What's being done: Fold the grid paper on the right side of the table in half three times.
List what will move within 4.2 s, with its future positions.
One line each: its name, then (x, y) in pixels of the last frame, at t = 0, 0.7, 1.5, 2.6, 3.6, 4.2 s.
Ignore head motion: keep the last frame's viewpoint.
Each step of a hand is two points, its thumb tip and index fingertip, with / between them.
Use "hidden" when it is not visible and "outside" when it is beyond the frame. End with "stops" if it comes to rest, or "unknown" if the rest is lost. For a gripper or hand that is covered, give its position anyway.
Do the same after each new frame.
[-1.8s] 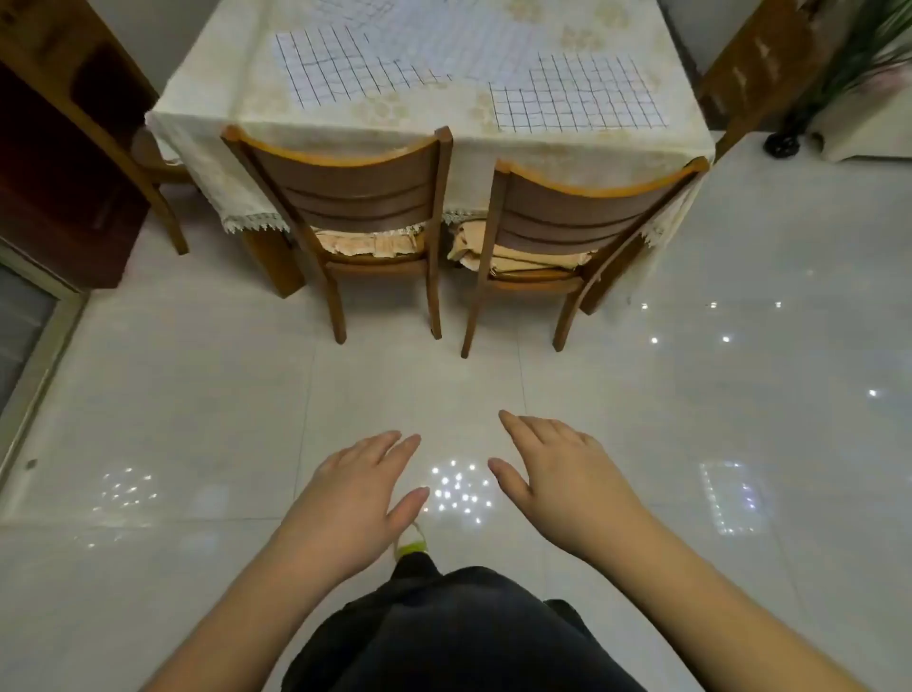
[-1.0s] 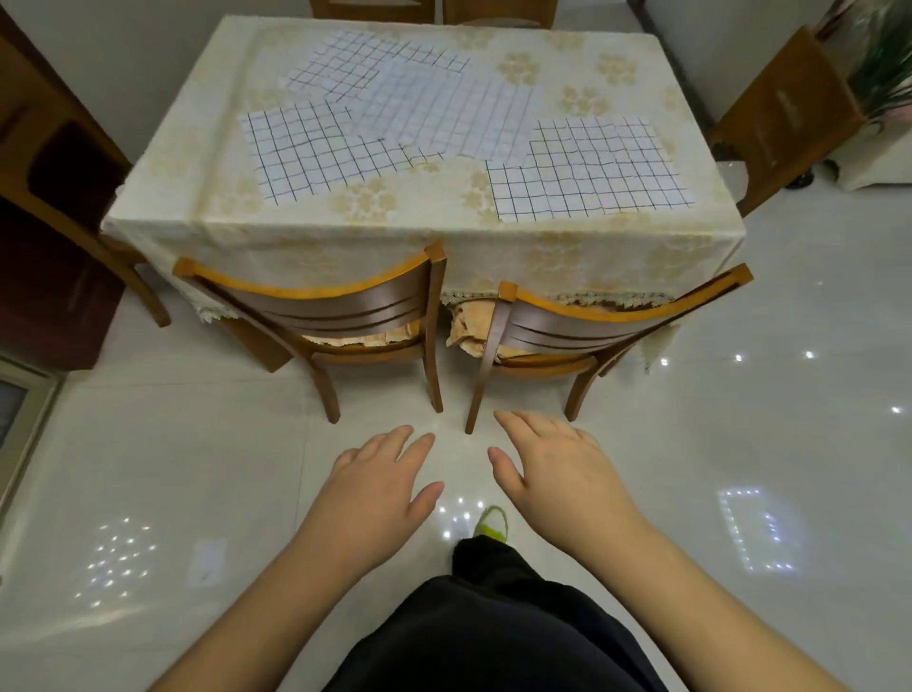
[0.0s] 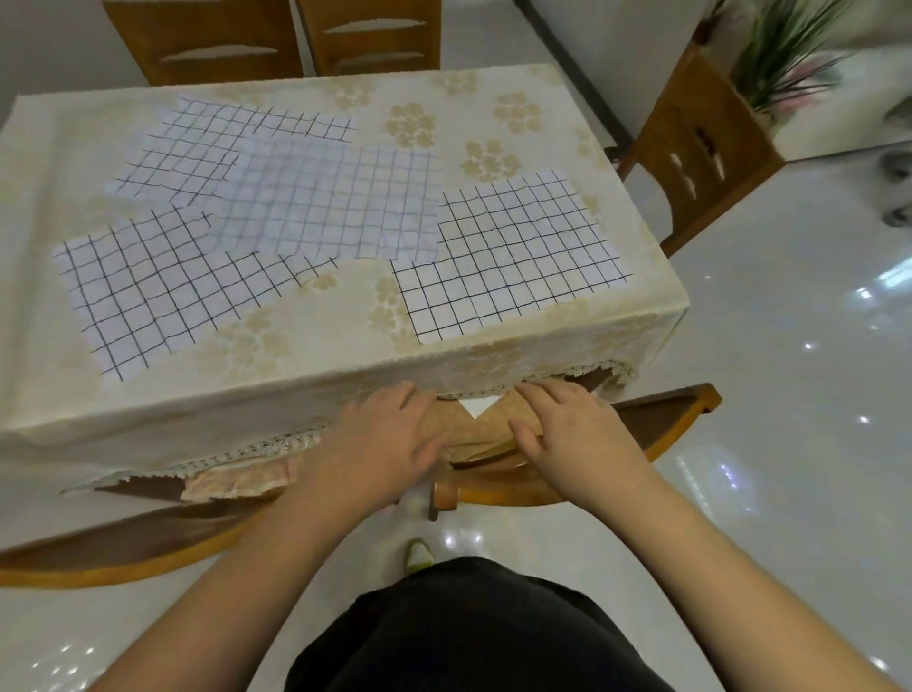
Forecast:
white sheet with black grid: (504, 253) (504, 253) (504, 253) (534, 266) (531, 280) (521, 280)
left hand: (450, 427)/(438, 378) (502, 305)/(489, 279) (523, 300)/(505, 281) (522, 267)/(521, 259) (510, 241)/(514, 243) (500, 230)/(517, 232)
right hand: (510, 416)/(516, 384) (533, 318)/(531, 295) (527, 313)/(532, 291) (565, 300)/(566, 293) stops

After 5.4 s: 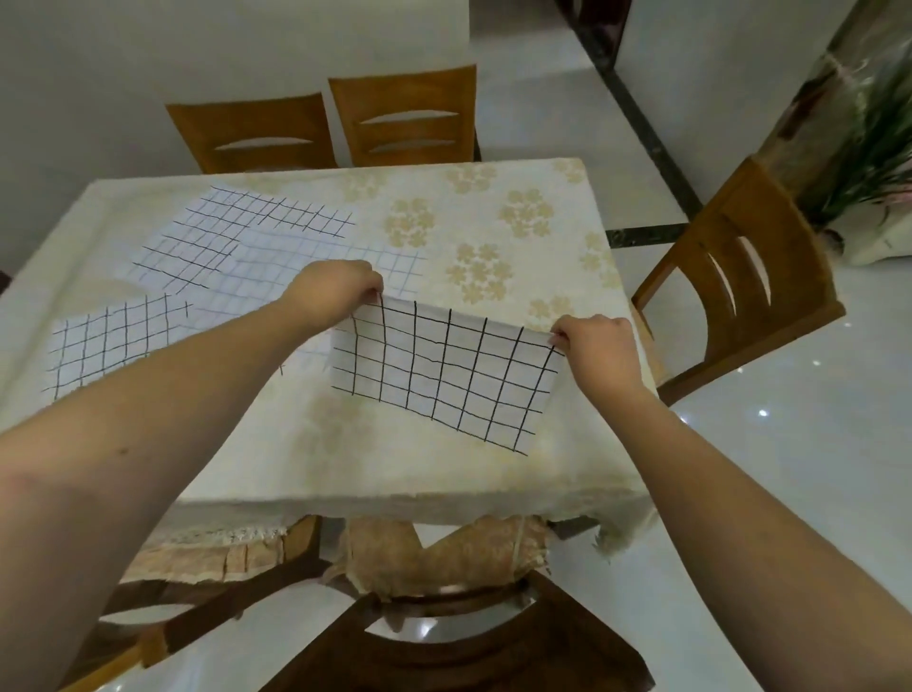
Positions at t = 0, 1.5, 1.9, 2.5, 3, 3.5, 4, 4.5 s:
white sheet with black grid: (445, 365) (453, 414) (456, 418) (462, 413) (458, 411) (445, 419) (430, 440) (411, 455)
left hand: (374, 290)/(374, 291) (353, 454)/(357, 452) (357, 467)/(365, 448) (374, 445)/(386, 417) (353, 437)/(368, 410) (391, 467)/(397, 449) (383, 489)/(392, 469) (357, 493)/(353, 467)
right hand: (556, 328)/(561, 337) (562, 460)/(552, 460) (466, 450)/(467, 418) (451, 440)/(452, 414) (482, 438)/(477, 426) (468, 435)/(460, 425) (473, 403)/(467, 392) (448, 404)/(461, 397)

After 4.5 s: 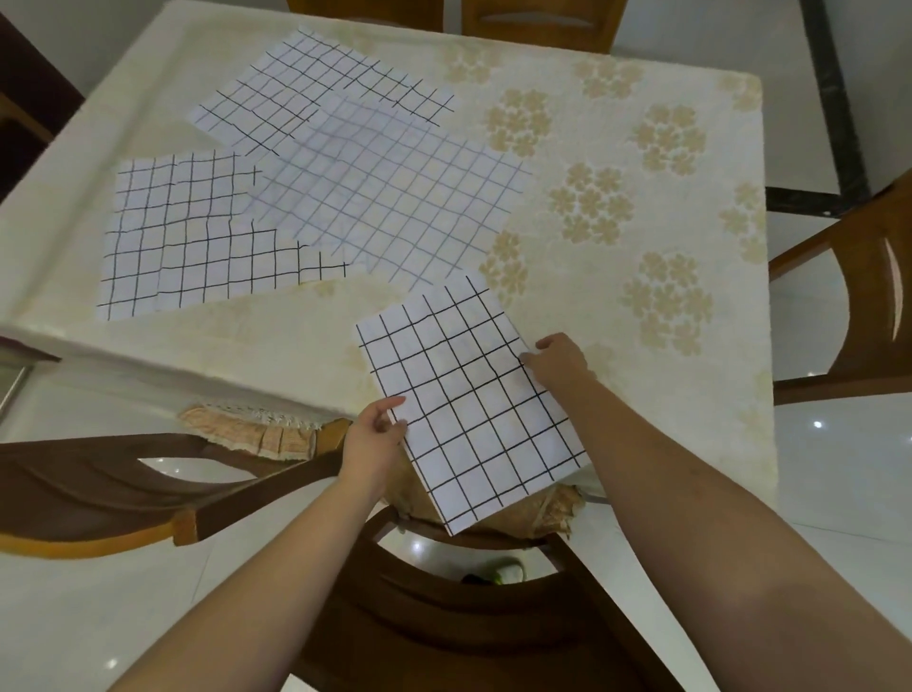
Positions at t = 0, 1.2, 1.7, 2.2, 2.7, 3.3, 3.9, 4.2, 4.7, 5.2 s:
white sheet with black grid: (467, 399) (543, 298) (538, 367) (535, 387) (536, 389) (545, 404) (538, 395) (538, 395) (537, 397) (545, 391)
left hand: (403, 424)/(404, 398) (446, 257)/(445, 251) (460, 400)/(460, 390) (458, 414)/(449, 394) (450, 404)/(449, 399) (467, 404)/(459, 401) (465, 390)/(452, 386) (456, 394)/(454, 394) (458, 401)/(457, 405) (469, 387)/(473, 398)
right hand: (521, 355)/(535, 350) (665, 259)/(658, 279) (617, 419)/(612, 424) (605, 435)/(613, 438) (606, 435)/(607, 440) (607, 479)/(615, 463) (607, 435)/(624, 422) (514, 435)/(532, 396) (520, 460)/(544, 413) (548, 461)/(544, 418)

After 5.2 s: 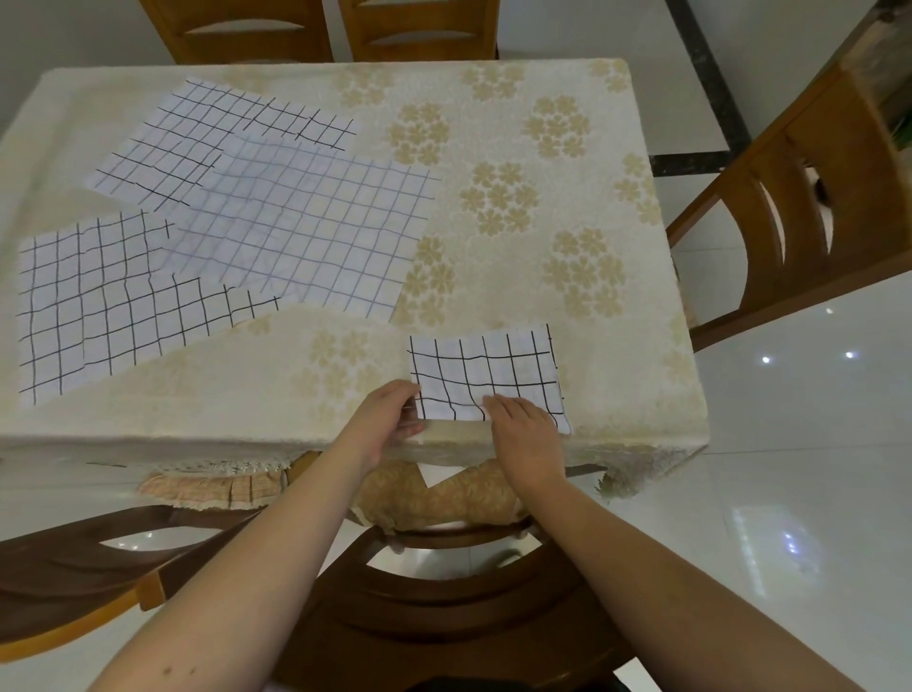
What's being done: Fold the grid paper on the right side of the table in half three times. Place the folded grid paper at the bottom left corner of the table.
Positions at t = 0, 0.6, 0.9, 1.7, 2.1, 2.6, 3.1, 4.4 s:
white sheet with black grid: (486, 377) (465, 367) (468, 378) (471, 397) (478, 404) (490, 407) (493, 451) outside
left hand: (415, 388)/(420, 398) (417, 338)/(444, 352) (434, 373)/(436, 364) (406, 344)/(430, 360) (434, 374)/(428, 340) (441, 403)/(446, 396) (432, 413)/(430, 435) (898, 590)/(882, 588)
right hand: (504, 441)/(491, 402) (515, 357)/(501, 349) (523, 371)/(515, 369) (552, 351)/(533, 349) (528, 386)/(520, 378) (539, 405)/(532, 400) (543, 447)/(538, 451) outside

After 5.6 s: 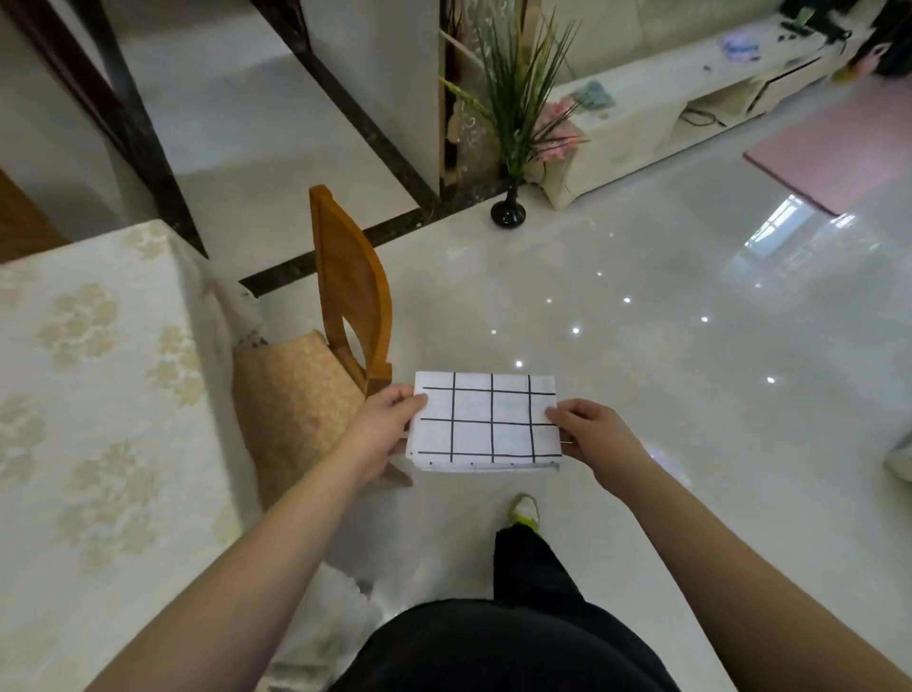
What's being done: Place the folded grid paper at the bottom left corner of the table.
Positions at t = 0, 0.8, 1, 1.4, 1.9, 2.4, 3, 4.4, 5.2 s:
white sheet with black grid: (484, 421) (467, 249) (443, 214) (400, 173) (339, 132) (252, 160) (175, 222) (141, 269) (147, 282)
left hand: (423, 396)/(431, 400) (424, 235)/(426, 243) (399, 200)/(403, 207) (359, 156)/(358, 162) (307, 121)/(309, 125) (222, 156)/(225, 163) (150, 232)/(153, 234) (134, 258)/(98, 267) (148, 272)/(110, 305)
right hand: (547, 414)/(545, 419) (513, 217)/(510, 222) (482, 182)/(479, 185) (430, 138)/(428, 144) (358, 93)/(355, 97) (255, 116)/(256, 122) (156, 174)/(159, 182) (132, 245)/(106, 262) (135, 248)/(102, 260)

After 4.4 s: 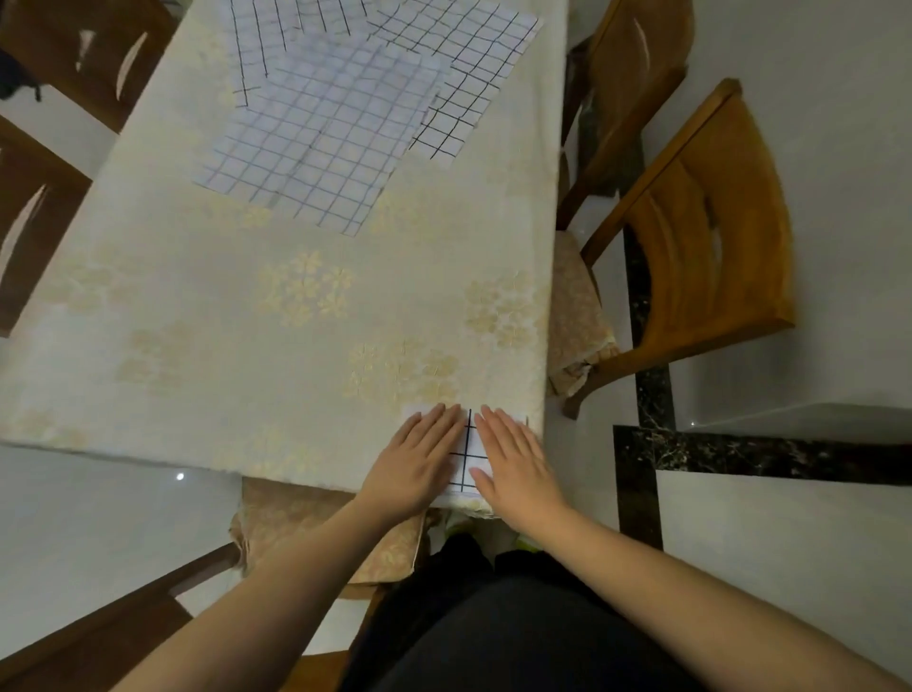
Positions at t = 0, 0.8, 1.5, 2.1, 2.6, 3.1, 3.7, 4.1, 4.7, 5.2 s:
white sheet with black grid: (469, 454) (459, 451) (464, 435) (464, 435) (464, 435) (464, 435) hidden hidden hidden hidden
left hand: (452, 460)/(456, 418) (431, 467)/(416, 408) (467, 498)/(443, 456) outside outside outside outside outside outside outside
right hand: (474, 466)/(484, 424) (480, 466)/(507, 417) (515, 494)/(512, 454) outside/(387, 642) outside outside outside outside outside outside

